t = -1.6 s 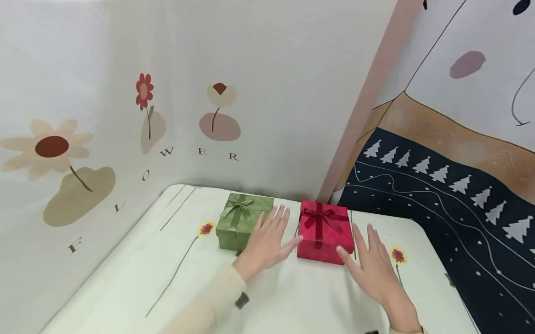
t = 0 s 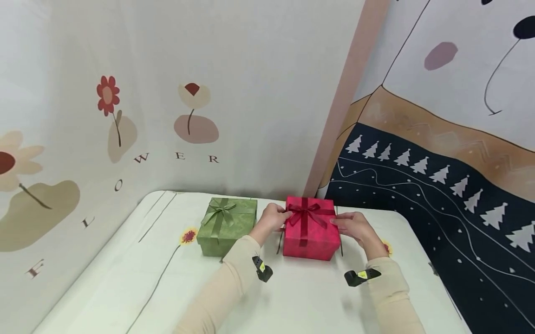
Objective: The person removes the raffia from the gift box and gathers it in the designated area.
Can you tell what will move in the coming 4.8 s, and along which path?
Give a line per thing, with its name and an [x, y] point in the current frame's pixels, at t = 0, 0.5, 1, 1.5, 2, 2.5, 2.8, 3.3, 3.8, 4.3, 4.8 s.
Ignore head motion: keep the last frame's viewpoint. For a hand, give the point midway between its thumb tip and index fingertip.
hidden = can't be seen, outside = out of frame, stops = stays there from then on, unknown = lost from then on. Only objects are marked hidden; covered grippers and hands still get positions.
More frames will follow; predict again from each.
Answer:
red gift box lid with bow: [311, 220] [312, 217] [312, 215] [317, 207] [321, 264] [315, 287] [316, 291] [314, 297] [311, 299] [310, 298] [308, 282]
left hand: [284, 215] [283, 213] [286, 211] [286, 200] [278, 266] [275, 286] [276, 292] [275, 301] [275, 304] [277, 289] [280, 224]
right hand: [327, 220] [327, 217] [329, 215] [337, 204] [338, 273] [335, 298] [332, 302] [331, 311] [329, 315] [323, 284] [299, 226]

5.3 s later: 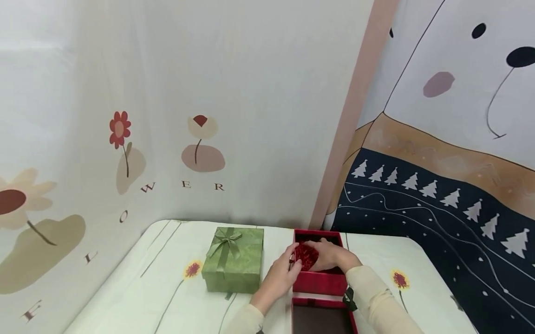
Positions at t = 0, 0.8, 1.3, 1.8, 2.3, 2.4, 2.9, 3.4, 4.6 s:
bunch of red raffia: [306, 256] [309, 258] [308, 258] [309, 260] [309, 257] [310, 253] [336, 235] [365, 243] [368, 273]
right hand: [299, 261] [299, 265] [300, 265] [305, 263] [305, 258] [306, 253] [323, 227] [354, 233] [356, 268]

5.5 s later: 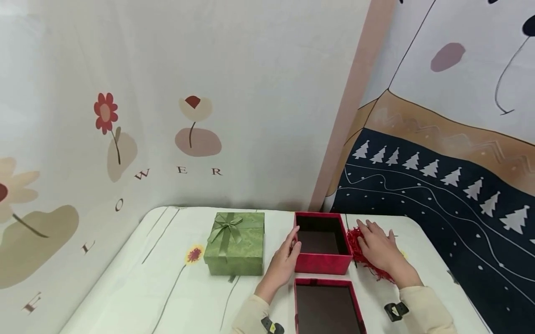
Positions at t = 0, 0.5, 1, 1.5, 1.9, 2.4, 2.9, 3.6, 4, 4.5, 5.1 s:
green gift box lid with bow: [236, 237] [236, 237] [236, 237] [237, 237] [238, 237] [238, 235] [240, 228] [231, 281] [242, 316] [236, 320] [234, 322]
left hand: [292, 234] [294, 234] [226, 220] [202, 235] [204, 234] [203, 230] [204, 229] [196, 290] outside [201, 332] [200, 333]
right hand: [351, 232] [329, 230] [272, 225] [255, 227] [260, 226] [260, 223] [262, 214] [264, 284] outside stops

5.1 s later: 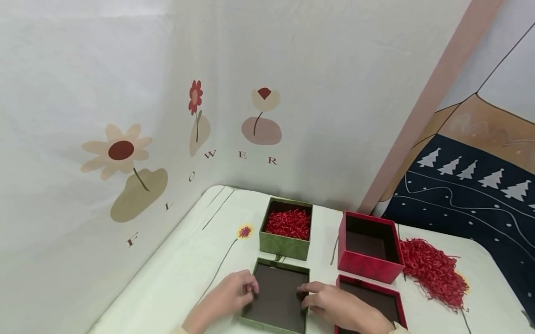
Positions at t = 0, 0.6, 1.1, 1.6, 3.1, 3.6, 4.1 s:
bunch of red raffia: [288, 224] [288, 224] [280, 224] hidden [278, 224] [274, 208] [235, 194]
left hand: [247, 298] [247, 243] [256, 232] stops
right hand: [298, 316] [284, 243] [274, 226] unknown

